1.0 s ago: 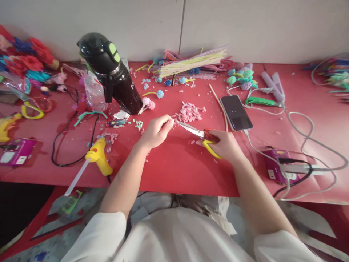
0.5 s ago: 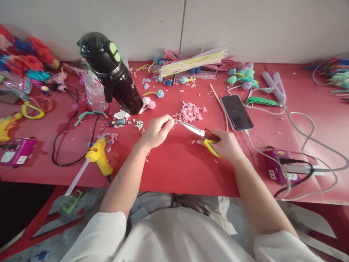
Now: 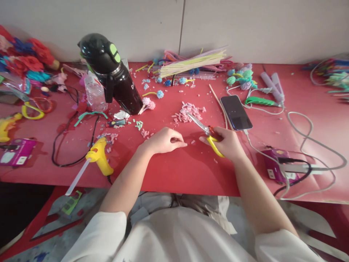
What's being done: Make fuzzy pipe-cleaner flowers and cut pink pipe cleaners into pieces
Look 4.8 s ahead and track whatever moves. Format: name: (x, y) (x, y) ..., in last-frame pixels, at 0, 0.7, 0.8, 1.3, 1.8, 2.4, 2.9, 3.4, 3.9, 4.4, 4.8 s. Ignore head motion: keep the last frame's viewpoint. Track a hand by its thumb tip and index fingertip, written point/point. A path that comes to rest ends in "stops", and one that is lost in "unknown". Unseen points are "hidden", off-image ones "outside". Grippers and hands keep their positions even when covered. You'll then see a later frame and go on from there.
left hand: (187, 146)/(181, 148) (173, 118)/(173, 118) (173, 117)/(173, 119) (174, 116)/(172, 118) (172, 114)/(169, 117) (168, 115)/(170, 115) (174, 114)/(173, 122) (177, 115)/(171, 127) stops

